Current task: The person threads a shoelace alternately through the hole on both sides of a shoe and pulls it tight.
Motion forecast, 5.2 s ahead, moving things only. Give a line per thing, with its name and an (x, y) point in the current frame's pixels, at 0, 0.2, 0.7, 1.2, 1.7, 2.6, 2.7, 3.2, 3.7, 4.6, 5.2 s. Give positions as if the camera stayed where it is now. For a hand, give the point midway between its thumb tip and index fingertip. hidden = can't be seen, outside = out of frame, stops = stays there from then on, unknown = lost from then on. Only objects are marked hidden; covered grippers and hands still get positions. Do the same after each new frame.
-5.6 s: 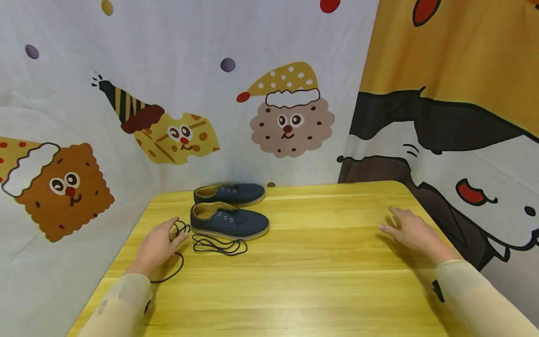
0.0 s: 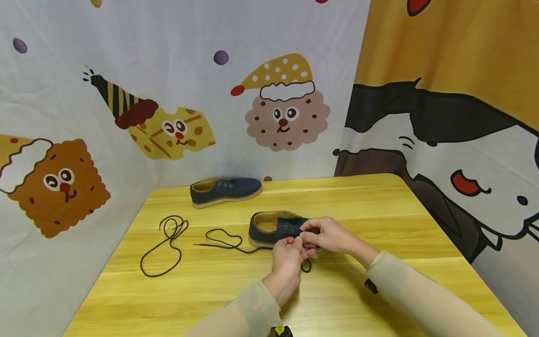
black shoelace: (243, 249) (242, 249) (237, 248) (274, 250) (275, 250) (279, 252) (278, 253) (279, 253) (278, 252) (277, 252) (270, 249)
left hand: (300, 238) (297, 239) (295, 227) (298, 227) (296, 233) (296, 232) (296, 232) (297, 229) (296, 201) (247, 149) (293, 205)
right hand: (302, 236) (301, 237) (302, 237) (300, 237) (300, 237) (301, 238) (301, 238) (301, 237) (302, 238) (302, 239) (301, 221)

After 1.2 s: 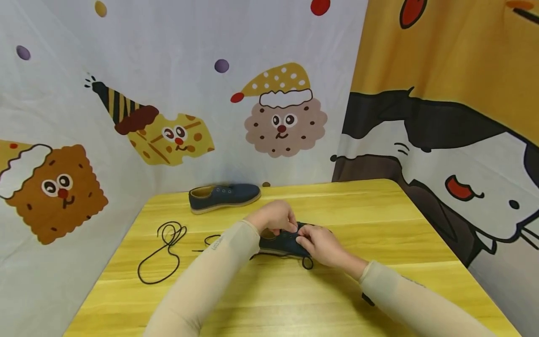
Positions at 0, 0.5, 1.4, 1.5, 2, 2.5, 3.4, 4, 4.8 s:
black shoelace: (274, 255) (275, 254) (278, 256) (278, 257) (279, 257) (278, 256) (277, 256) (270, 253) (242, 239)
left hand: (298, 231) (296, 237) (295, 236) (295, 237) (296, 233) (295, 206) (247, 154) (292, 209) (297, 228)
right hand: (300, 242) (300, 241) (300, 242) (300, 242) (300, 242) (301, 243) (302, 244) (300, 225) (299, 219)

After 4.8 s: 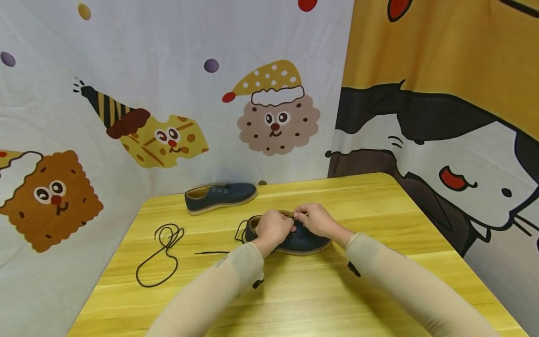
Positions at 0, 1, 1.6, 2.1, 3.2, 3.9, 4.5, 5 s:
navy blue shoe: (294, 240) (295, 239) (296, 238) (297, 239) (285, 237) stops
black shoelace: (238, 239) (238, 239) (238, 239) (238, 238) (269, 252) (272, 253) (274, 207) (270, 211)
left hand: (293, 225) (294, 224) (295, 223) (295, 221) (286, 207) (284, 202) (220, 165) (173, 173)

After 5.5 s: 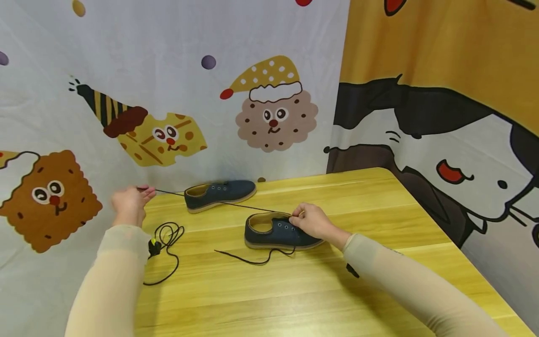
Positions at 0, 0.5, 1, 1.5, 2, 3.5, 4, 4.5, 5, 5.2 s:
black shoelace: (269, 211) (269, 213) (271, 213) (272, 251) (274, 250) (274, 251) (275, 254) (276, 254) (270, 225) (264, 224)
left hand: (142, 184) (203, 180) (258, 198) (286, 225) (289, 229) (285, 222) (286, 224) (281, 231) (212, 217) (179, 218)
right hand: (294, 219) (293, 219) (294, 222) (290, 226) (291, 227) (290, 231) stops

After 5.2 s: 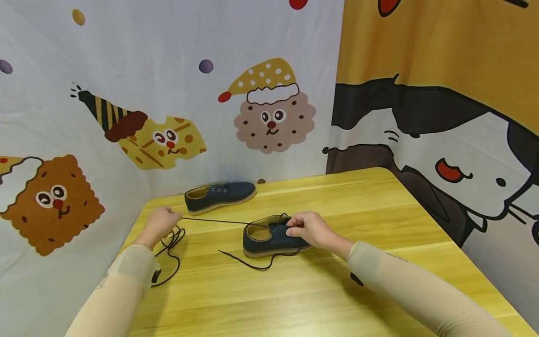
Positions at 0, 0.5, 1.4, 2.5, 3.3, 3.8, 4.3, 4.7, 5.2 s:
black shoelace: (263, 225) (261, 222) (273, 257) (264, 223) (285, 260) (286, 261) (286, 261) (287, 260) (253, 220)
left hand: (179, 220) (198, 222) (222, 259) (271, 202) (285, 216) (283, 211) (277, 224) (276, 224) (179, 232)
right hand: (288, 233) (288, 231) (291, 221) (288, 222) stops

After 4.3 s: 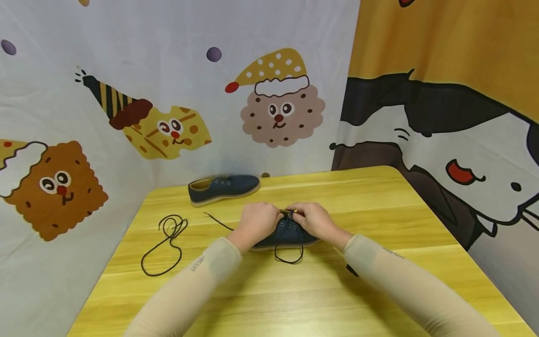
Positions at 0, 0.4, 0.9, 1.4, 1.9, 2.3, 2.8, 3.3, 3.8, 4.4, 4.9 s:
black shoelace: (289, 257) (290, 257) (257, 215) (254, 216) (253, 215) (256, 212) (251, 217) (251, 217) (280, 215) stops
left hand: (281, 220) (280, 220) (182, 224) (173, 235) (170, 208) (171, 188) (193, 186) (252, 202) (277, 214) (280, 217) (281, 219)
right hand: (290, 214) (290, 213) (293, 214) (294, 215) (288, 217) (286, 223) (287, 226) stops

